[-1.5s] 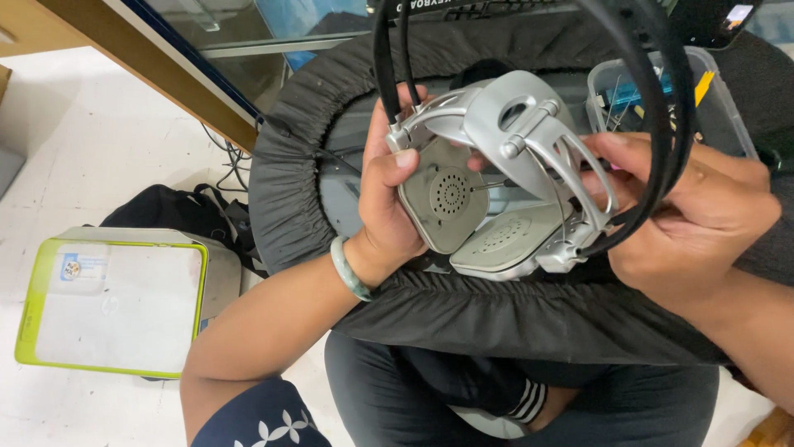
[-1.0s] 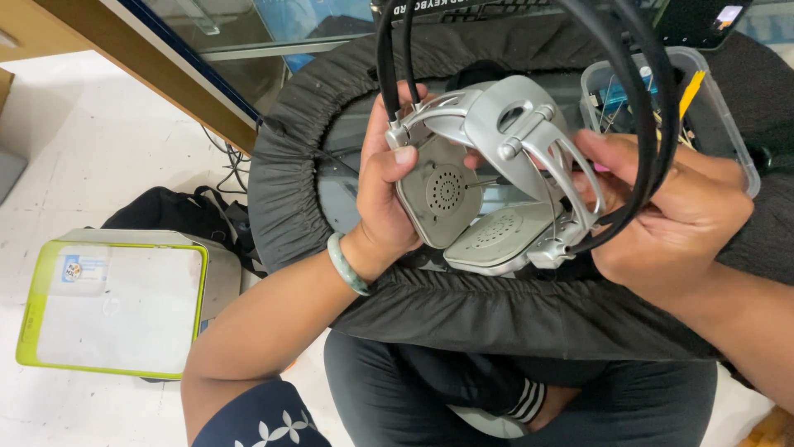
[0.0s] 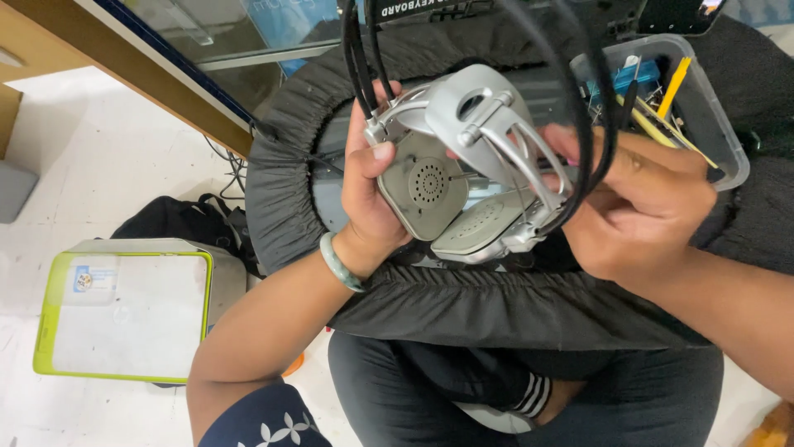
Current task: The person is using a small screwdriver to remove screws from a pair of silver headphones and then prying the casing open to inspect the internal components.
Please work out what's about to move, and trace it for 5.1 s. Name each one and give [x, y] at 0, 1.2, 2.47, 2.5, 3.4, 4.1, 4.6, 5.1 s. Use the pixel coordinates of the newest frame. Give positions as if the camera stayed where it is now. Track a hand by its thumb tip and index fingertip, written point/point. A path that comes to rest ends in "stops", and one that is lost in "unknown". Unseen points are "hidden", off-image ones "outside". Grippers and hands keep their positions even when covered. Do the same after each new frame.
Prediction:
silver headphones: [469, 143] [445, 148] [449, 146] [450, 145] [461, 156] [455, 164] [455, 145] [464, 149]
black screwdriver with pink cap: [527, 166] [516, 178] [540, 160] [539, 163] [522, 220] [518, 210] [515, 225] [512, 204]
grey perforated speaker cover plate: [426, 185] [410, 171] [415, 178] [416, 178] [423, 191] [411, 191] [415, 174] [422, 170]
left hand: [389, 147]/[391, 91] [392, 124]/[420, 84] [402, 111]/[429, 81] [399, 109]/[429, 90] [405, 117]/[429, 97] [407, 121]/[428, 99] [398, 116]/[417, 88] [405, 114]/[420, 89]
right hand: [535, 171]/[555, 137] [508, 184]/[509, 157] [542, 171]/[568, 148] [543, 174]/[568, 151] [526, 222]/[509, 193] [532, 226]/[525, 196] [513, 215]/[512, 211] [529, 218]/[530, 221]

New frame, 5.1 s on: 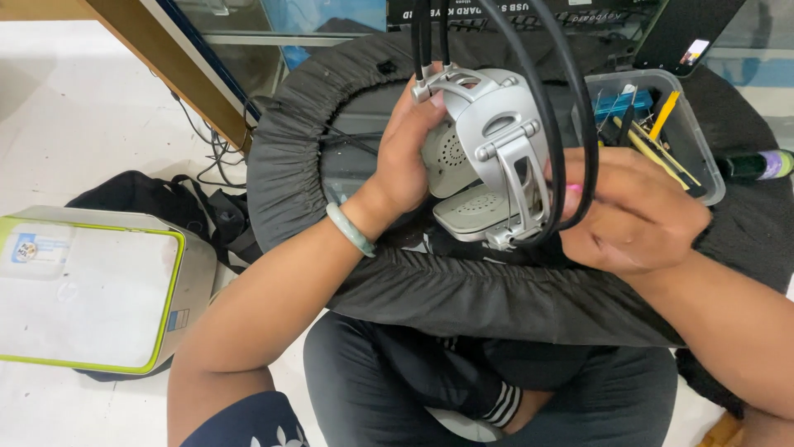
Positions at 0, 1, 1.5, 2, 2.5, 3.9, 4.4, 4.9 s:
silver headphones: [491, 139] [472, 143] [474, 156] [467, 164] [472, 157] [475, 153] [470, 142] [476, 140]
black screwdriver with pink cap: [543, 186] [558, 164] [560, 177] [553, 183] [542, 185] [558, 180] [563, 179] [545, 176]
grey perforated speaker cover plate: [448, 155] [446, 181] hidden hidden hidden hidden [448, 184] [452, 184]
left hand: [441, 97]/[457, 77] [460, 125]/[461, 78] [472, 136]/[485, 96] [459, 103]/[484, 104] [468, 134]/[478, 94] [467, 135]/[471, 91] [455, 127]/[455, 86] [458, 126]/[457, 84]
right hand: [559, 201]/[560, 204] [553, 184]/[595, 171] [533, 186]/[607, 176] [530, 192]/[598, 191] [544, 198]/[581, 171] [557, 189]/[599, 189] [568, 188]/[591, 190] [560, 184]/[584, 195]

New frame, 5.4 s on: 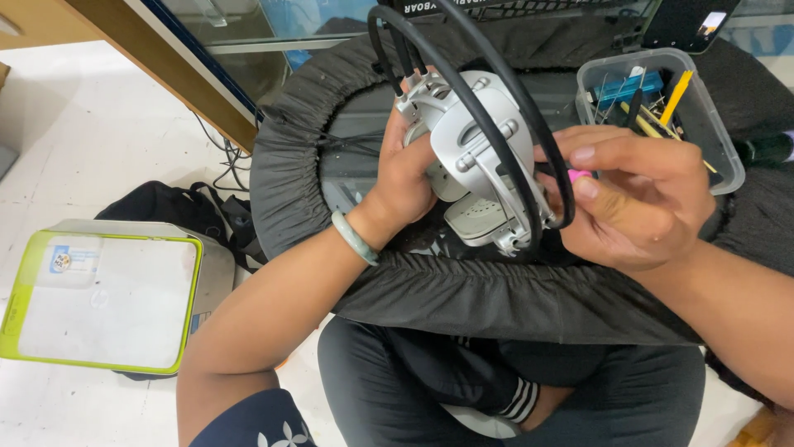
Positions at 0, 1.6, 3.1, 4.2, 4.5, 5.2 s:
silver headphones: [479, 143] [484, 130] [486, 102] [504, 75] [503, 76] [491, 83]
black screwdriver with pink cap: [543, 168] [567, 130] [534, 329] [525, 203] [522, 199] [518, 194]
grey perforated speaker cover plate: [448, 183] [439, 147] [447, 135] [459, 149] stops
left hand: [449, 129]/[446, 83] [429, 94]/[440, 71] [408, 88]/[416, 62] [413, 105]/[465, 86] [411, 102]/[462, 83] [412, 109]/[460, 88]
right hand: [547, 173]/[582, 186] [550, 144]/[595, 114] [597, 389]/[567, 355] [545, 231]/[585, 221] [540, 222]/[584, 215] [520, 215]/[570, 206]

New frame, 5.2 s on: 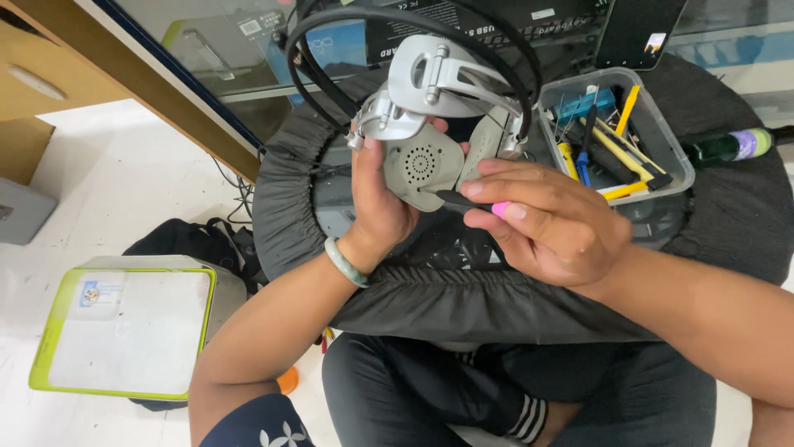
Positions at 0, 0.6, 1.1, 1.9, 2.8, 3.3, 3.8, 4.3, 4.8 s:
black screwdriver with pink cap: [462, 200] [456, 193] [459, 196] [466, 189] [456, 194] [449, 188] [448, 177] [444, 180] [459, 174]
left hand: [373, 135]/[417, 115] [375, 133]/[411, 112] [374, 137]/[429, 122] [380, 137]/[425, 122] [373, 135]/[419, 115] [363, 131]/[421, 114] [365, 131]/[422, 110] [369, 133]/[422, 115] [376, 129]/[436, 125]
right hand: [472, 219]/[497, 205] [455, 215]/[493, 202] [452, 208]/[494, 206] [456, 204]/[501, 187] [456, 202]/[480, 201] [443, 209]/[466, 208] [454, 200]/[474, 183] [462, 183]/[475, 179] [481, 171]/[485, 176]

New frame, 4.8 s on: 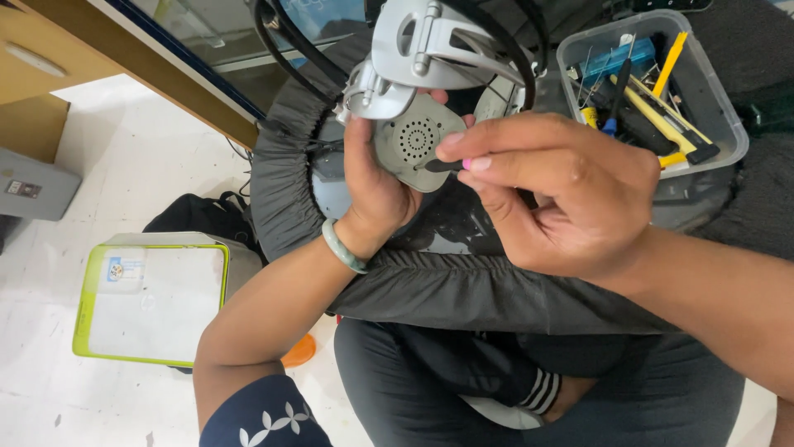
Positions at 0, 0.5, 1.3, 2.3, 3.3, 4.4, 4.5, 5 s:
silver headphones: [432, 75] [429, 71] [432, 72] [433, 71] [430, 65] [429, 59] [438, 59] [453, 64]
black screwdriver with pink cap: [444, 165] [438, 163] [441, 169] [442, 168] [467, 176] hidden hidden hidden
grey perforated speaker cover plate: [417, 142] [413, 141] [415, 141] [417, 141] [417, 136] [416, 116] [423, 119] [433, 120]
left hand: [361, 105]/[430, 96] [353, 107]/[415, 86] [358, 108]/[412, 82] [359, 107]/[425, 88] [355, 102]/[417, 77] [353, 105]/[410, 69] [372, 117]/[404, 69] [381, 138]/[400, 70]
right hand: [471, 161]/[475, 168] [463, 160]/[481, 159] [456, 175]/[482, 171] [456, 170]/[467, 172] [505, 192]/[514, 193] [426, 186]/[513, 45] [430, 189]/[520, 42] [451, 185]/[536, 19]

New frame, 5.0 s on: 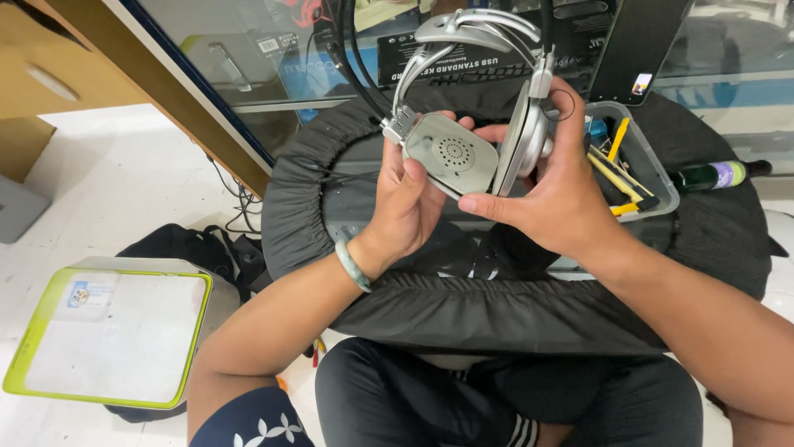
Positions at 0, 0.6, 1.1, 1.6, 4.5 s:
grey perforated speaker cover plate: [453, 154] [472, 126] [491, 105] [494, 110] [432, 207]
left hand: [413, 162]/[426, 117] [411, 154]/[427, 113] [413, 150]/[429, 125] [387, 134]/[413, 127] unknown
right hand: [464, 205]/[532, 90] [479, 181]/[556, 80] [486, 168]/[574, 77] [491, 164]/[561, 84] [442, 250]/[452, 206]

